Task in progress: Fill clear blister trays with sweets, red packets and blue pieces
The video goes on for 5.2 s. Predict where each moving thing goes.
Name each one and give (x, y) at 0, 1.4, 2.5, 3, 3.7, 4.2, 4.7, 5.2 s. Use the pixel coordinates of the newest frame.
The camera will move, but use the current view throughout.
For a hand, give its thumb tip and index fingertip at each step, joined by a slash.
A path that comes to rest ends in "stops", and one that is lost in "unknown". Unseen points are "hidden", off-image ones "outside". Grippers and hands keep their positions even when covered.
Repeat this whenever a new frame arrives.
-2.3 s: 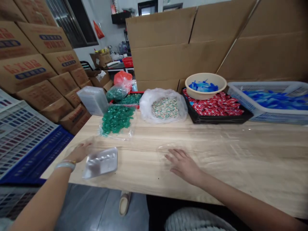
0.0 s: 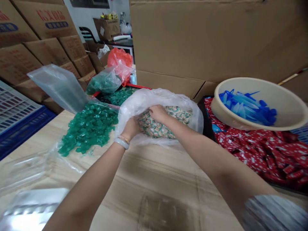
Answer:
right hand: (151, 111)/(148, 111) (148, 122)/(143, 123) (148, 129)/(145, 124) (153, 129)/(148, 125) (153, 131)/(149, 130) (152, 132)/(150, 130) (157, 135)/(155, 133) (169, 147)/(164, 147)

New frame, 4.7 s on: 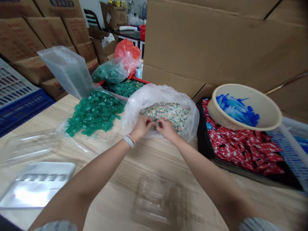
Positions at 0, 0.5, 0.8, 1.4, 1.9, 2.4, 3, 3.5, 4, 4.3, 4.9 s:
left hand: (155, 125)/(154, 125) (158, 147)/(158, 149) (153, 120)/(148, 118) (150, 120)/(149, 118) (151, 120)/(152, 116) (152, 122)/(154, 118) (152, 125)/(156, 119) (153, 125)/(157, 122) (155, 122)/(157, 119) (159, 123)/(159, 120) (160, 124)/(163, 121)
right hand: (158, 126)/(156, 124) (167, 136)/(163, 136) (163, 133)/(160, 130) (161, 131)/(158, 128) (161, 123)/(157, 120) (161, 125)/(157, 122) (160, 128)/(155, 127) (160, 128)/(155, 127) (162, 127)/(157, 124) (163, 125)/(160, 123) (165, 128)/(163, 125)

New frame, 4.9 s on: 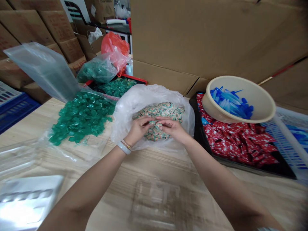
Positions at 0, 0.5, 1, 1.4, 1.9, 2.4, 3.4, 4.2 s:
small stack of green-and-white wrapped sweets: (152, 123) (150, 123) (150, 128) (168, 182) (178, 193) (177, 192) (175, 191) (175, 191)
small stack of green-and-white wrapped sweets: hidden (161, 124) (166, 130) (204, 186) outside (262, 217) (231, 210) (232, 210)
left hand: (153, 125)/(156, 121) (150, 126)/(153, 122) (152, 129)/(154, 127) (170, 188)/(173, 187) (183, 205)/(184, 204) (184, 205)/(181, 204) outside outside/(234, 222)
right hand: (158, 128)/(157, 126) (162, 127)/(160, 125) (165, 130)/(162, 128) (204, 189)/(201, 181) outside (263, 221)/(256, 211) (235, 214)/(228, 209) (241, 216)/(233, 213)

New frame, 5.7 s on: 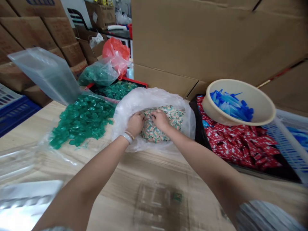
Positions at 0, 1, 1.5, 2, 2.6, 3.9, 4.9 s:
left hand: (144, 119)/(145, 119) (145, 117)/(146, 119) (148, 117)/(151, 116) (146, 119)/(148, 115) (145, 122)/(150, 120) (139, 134)/(139, 133) (134, 136)/(134, 133)

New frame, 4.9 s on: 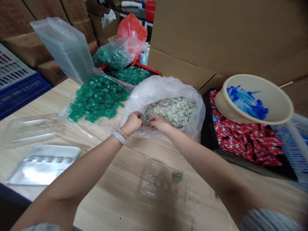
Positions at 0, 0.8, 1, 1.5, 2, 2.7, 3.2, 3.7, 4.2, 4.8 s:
left hand: (144, 119)/(144, 117) (146, 118)/(148, 114) (147, 119)/(148, 116) (146, 118)/(145, 115) (149, 117)/(148, 115) (153, 114)/(152, 112) (154, 114)/(154, 112) (152, 113)/(151, 112) (149, 118)/(150, 116) (155, 121)/(155, 119)
right hand: (148, 123)/(147, 122) (155, 120)/(154, 120) (152, 121)/(153, 122) (155, 123)/(152, 121) (158, 119)/(151, 118) (161, 121)/(157, 122) (158, 122)/(154, 122) (157, 120)/(152, 120) (156, 121)/(154, 120) (159, 124)/(156, 121)

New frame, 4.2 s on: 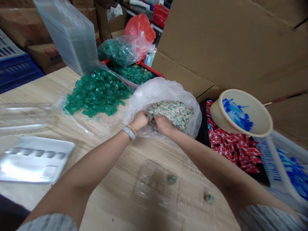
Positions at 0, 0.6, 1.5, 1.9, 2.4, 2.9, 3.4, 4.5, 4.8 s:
small stack of green-and-white wrapped sweets: (150, 116) (153, 119) (155, 119) (151, 117) (151, 118) (193, 141) (221, 169) (222, 176) (223, 175)
small stack of green-and-white wrapped sweets: hidden hidden hidden (155, 119) (162, 121) (232, 165) outside outside outside
left hand: (150, 119)/(151, 117) (156, 122)/(156, 120) (157, 121)/(157, 120) (152, 119)/(153, 118) (151, 120)/(153, 118) (196, 145)/(190, 139) (222, 171)/(220, 167) (222, 179)/(218, 175) (221, 179)/(218, 174)
right hand: (156, 123)/(153, 121) (158, 126)/(155, 123) (159, 127)/(156, 126) (159, 123)/(156, 124) (163, 124)/(158, 123) (231, 164)/(231, 164) outside outside outside

